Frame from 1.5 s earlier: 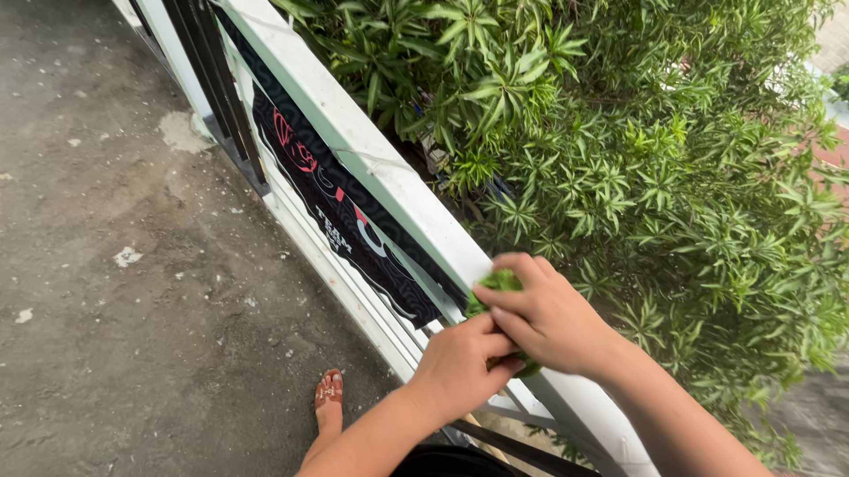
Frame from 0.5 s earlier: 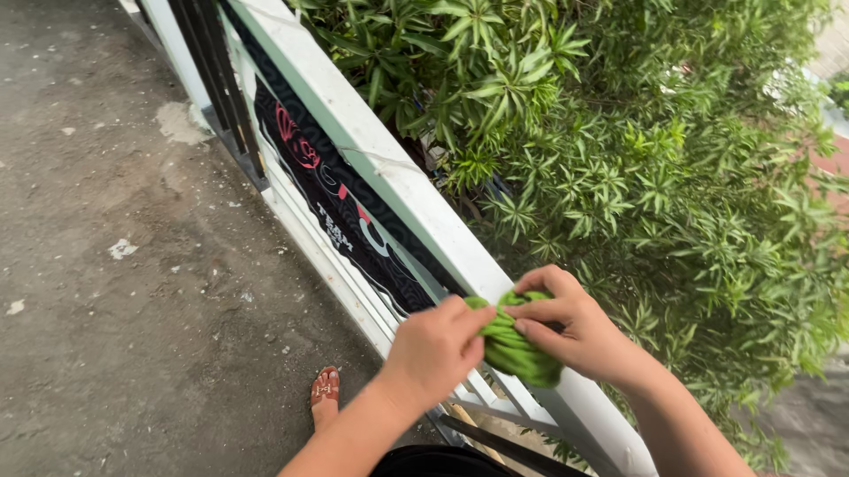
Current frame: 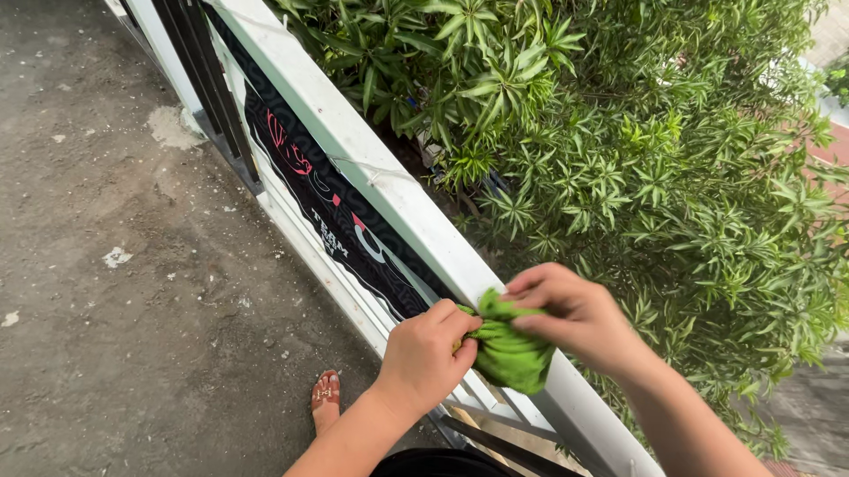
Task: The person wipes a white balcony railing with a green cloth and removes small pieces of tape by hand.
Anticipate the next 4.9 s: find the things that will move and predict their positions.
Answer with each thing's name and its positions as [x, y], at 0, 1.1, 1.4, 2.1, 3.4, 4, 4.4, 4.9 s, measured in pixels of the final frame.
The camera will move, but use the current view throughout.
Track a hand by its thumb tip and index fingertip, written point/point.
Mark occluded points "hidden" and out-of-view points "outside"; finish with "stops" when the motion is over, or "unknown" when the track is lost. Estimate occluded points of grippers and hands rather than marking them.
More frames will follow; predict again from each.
green cloth: [511, 344] [475, 320] [420, 287] [384, 258] [427, 208] [412, 228] [338, 138] [357, 175]
yellow sponge: hidden hidden hidden [327, 262] [354, 276] [361, 301] [348, 301] [341, 313]
left hand: [471, 341]/[476, 327] [439, 319]/[439, 309] [386, 283]/[385, 267] [346, 255]/[352, 241] [336, 217]/[334, 213] [366, 249]/[360, 269] [367, 242]/[370, 259] [376, 257]/[369, 276]
right hand: [521, 324]/[518, 315] [469, 295]/[460, 263] [412, 256]/[420, 196] [385, 238]/[405, 176] [481, 194]/[467, 177] [416, 251]/[424, 169] [343, 166]/[367, 85] [358, 198]/[380, 130]

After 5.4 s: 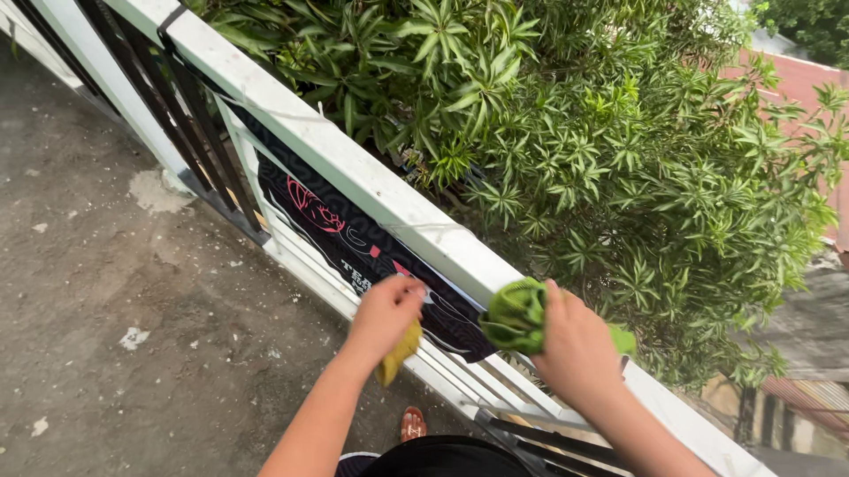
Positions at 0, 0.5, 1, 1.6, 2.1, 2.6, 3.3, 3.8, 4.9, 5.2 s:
green cloth: [528, 318] [495, 188] [319, 148] [337, 161] [380, 199] [270, 128] [335, 183] [296, 156] [274, 147] [251, 135]
yellow sponge: [401, 350] hidden hidden hidden hidden [265, 249] [310, 258] [309, 253] [167, 198] [155, 178]
left hand: [421, 291]/[422, 291] [398, 260]/[393, 238] [405, 265]/[402, 233] [277, 235]/[277, 216] [248, 220]/[250, 205] [264, 210]/[264, 194] [319, 200]/[323, 195] [323, 197]/[327, 204] [180, 140]/[187, 148] [169, 115]/[175, 116]
right hand: [536, 351]/[549, 278] [494, 188]/[495, 161] [327, 173]/[322, 99] [325, 179]/[338, 133] [378, 227]/[395, 157] [267, 149]/[282, 105] [339, 189]/[346, 174] [301, 158]/[314, 140] [277, 177]/[283, 140] [245, 152]/[256, 116]

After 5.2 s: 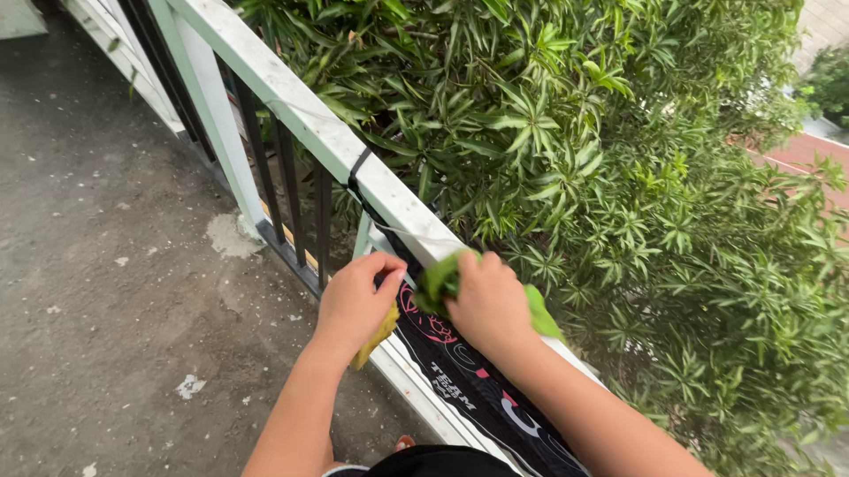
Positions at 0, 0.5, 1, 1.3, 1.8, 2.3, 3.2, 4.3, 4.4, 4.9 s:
green cloth: [458, 285] [471, 295] [471, 295] [453, 243] [480, 297] [469, 282] [451, 255] [427, 246] [397, 222] [399, 220]
yellow sponge: [378, 334] [377, 286] [376, 244] [367, 241] [377, 263] hidden hidden hidden hidden hidden
left hand: [401, 271]/[400, 267] [410, 211]/[409, 211] [409, 207]/[408, 206] [404, 201]/[404, 198] [410, 214]/[409, 215] [406, 209]/[404, 209] [405, 218]/[406, 213] [401, 280]/[413, 271] [392, 270]/[403, 262] [340, 234]/[351, 228]
right hand: [448, 300]/[467, 267] [474, 316]/[476, 267] [479, 316]/[471, 263] [417, 244]/[415, 204] [482, 317]/[475, 263] [466, 291]/[465, 246] [429, 297]/[428, 278] [443, 263]/[434, 211] [414, 231]/[412, 179] [406, 234]/[413, 179]

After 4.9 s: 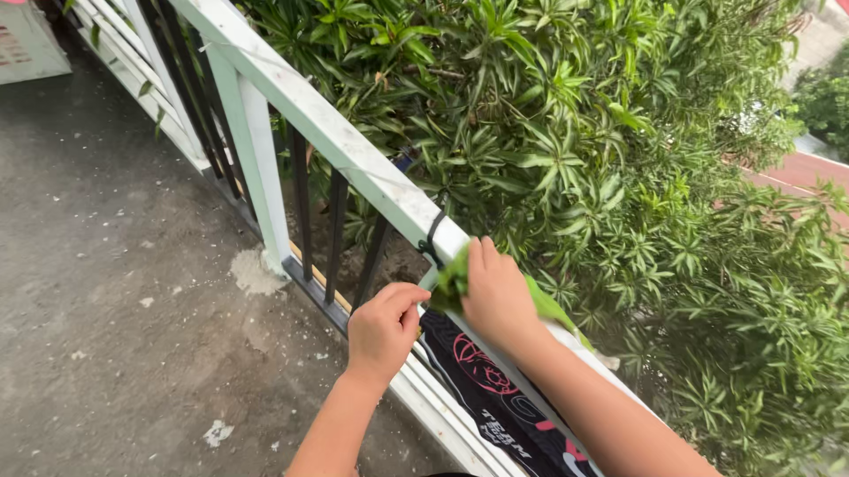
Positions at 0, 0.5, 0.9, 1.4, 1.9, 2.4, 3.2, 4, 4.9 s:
green cloth: [464, 284] [518, 327] [467, 285] [485, 317] [461, 299] [457, 277] [471, 260] [533, 201] [449, 234]
yellow sponge: hidden hidden hidden hidden hidden hidden [437, 346] [447, 319] [402, 325]
left hand: [411, 304]/[423, 297] [413, 303]/[425, 298] [427, 292]/[439, 287] [442, 281]/[453, 276] [434, 274]/[444, 267] [412, 284]/[420, 272] [427, 306]/[432, 296] [440, 262]/[416, 238] [404, 276]/[411, 268]
right hand: [471, 296]/[478, 242] [533, 331]/[515, 285] [487, 295]/[480, 254] [502, 327]/[495, 279] [475, 304]/[469, 255] [467, 290]/[477, 238] [467, 258]/[466, 262] [541, 185]/[538, 160] [437, 255]/[456, 218]

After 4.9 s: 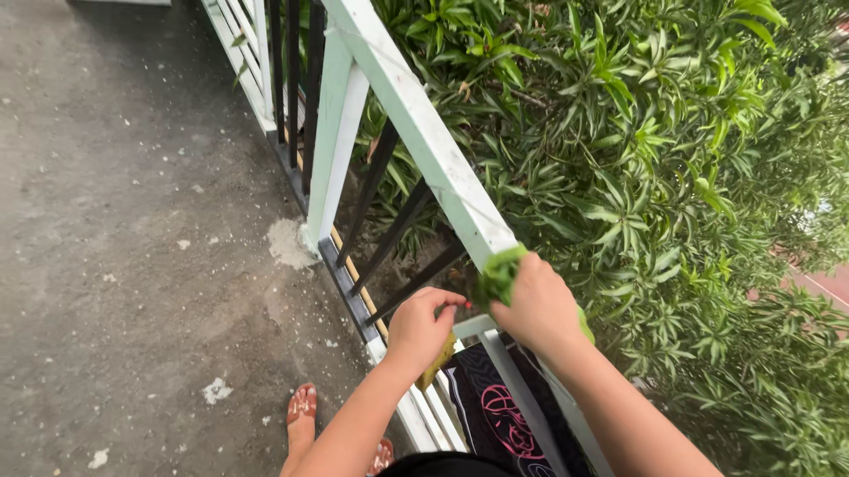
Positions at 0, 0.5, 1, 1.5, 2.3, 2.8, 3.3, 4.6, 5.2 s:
green cloth: [509, 281] [493, 274] [491, 275] [480, 254] [502, 263] [502, 266] [556, 285] [484, 235] [484, 270]
yellow sponge: [436, 359] [408, 326] [397, 317] [395, 306] [387, 301] [383, 298] [398, 305] [385, 301] [398, 298]
left hand: [451, 309]/[460, 303] [418, 274]/[425, 266] [404, 263]/[411, 255] [403, 254]/[410, 247] [398, 252]/[406, 246] [397, 250]/[404, 244] [436, 266]/[443, 262] [414, 254]/[416, 246] [425, 252]/[427, 242]
right hand: [490, 298]/[521, 266] [495, 293]/[501, 249] [498, 290]/[501, 248] [488, 272]/[491, 231] [460, 268]/[465, 231] [461, 288]/[463, 256] [588, 292]/[589, 267] [461, 237]/[486, 229] [477, 293]/[494, 266]

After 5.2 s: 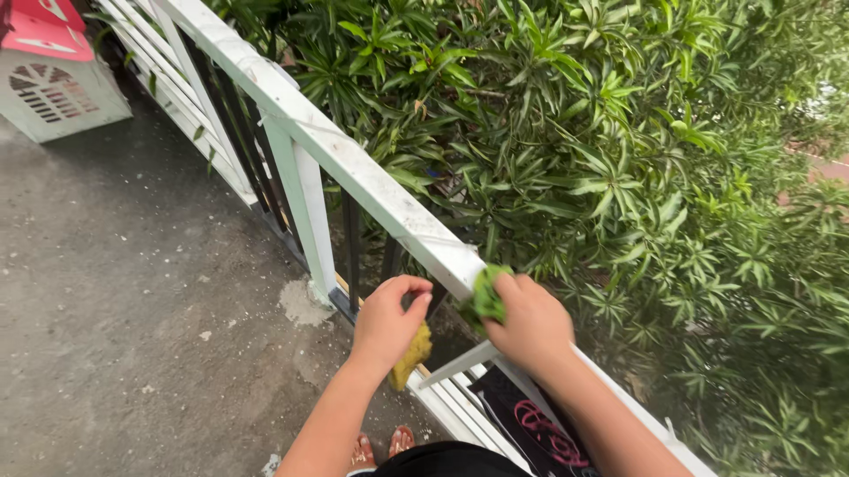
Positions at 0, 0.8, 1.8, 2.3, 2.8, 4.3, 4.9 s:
green cloth: [488, 297] [412, 209] [404, 203] [381, 189] [418, 199] [365, 158] [383, 166]
yellow sponge: [411, 354] hidden [353, 303] [332, 273] [328, 273] [278, 263] [253, 263]
left hand: [425, 300]/[424, 288] [445, 291]/[443, 275] [356, 255]/[366, 247] [341, 231]/[350, 225] [343, 228]/[351, 222] [288, 218]/[298, 212] [261, 218]/[271, 212]
right hand: [488, 322]/[497, 290] [398, 227]/[408, 177] [394, 232]/[412, 170] [377, 217]/[384, 164] [386, 207]/[408, 169] [339, 150]/[343, 122] [339, 167]/[332, 133]

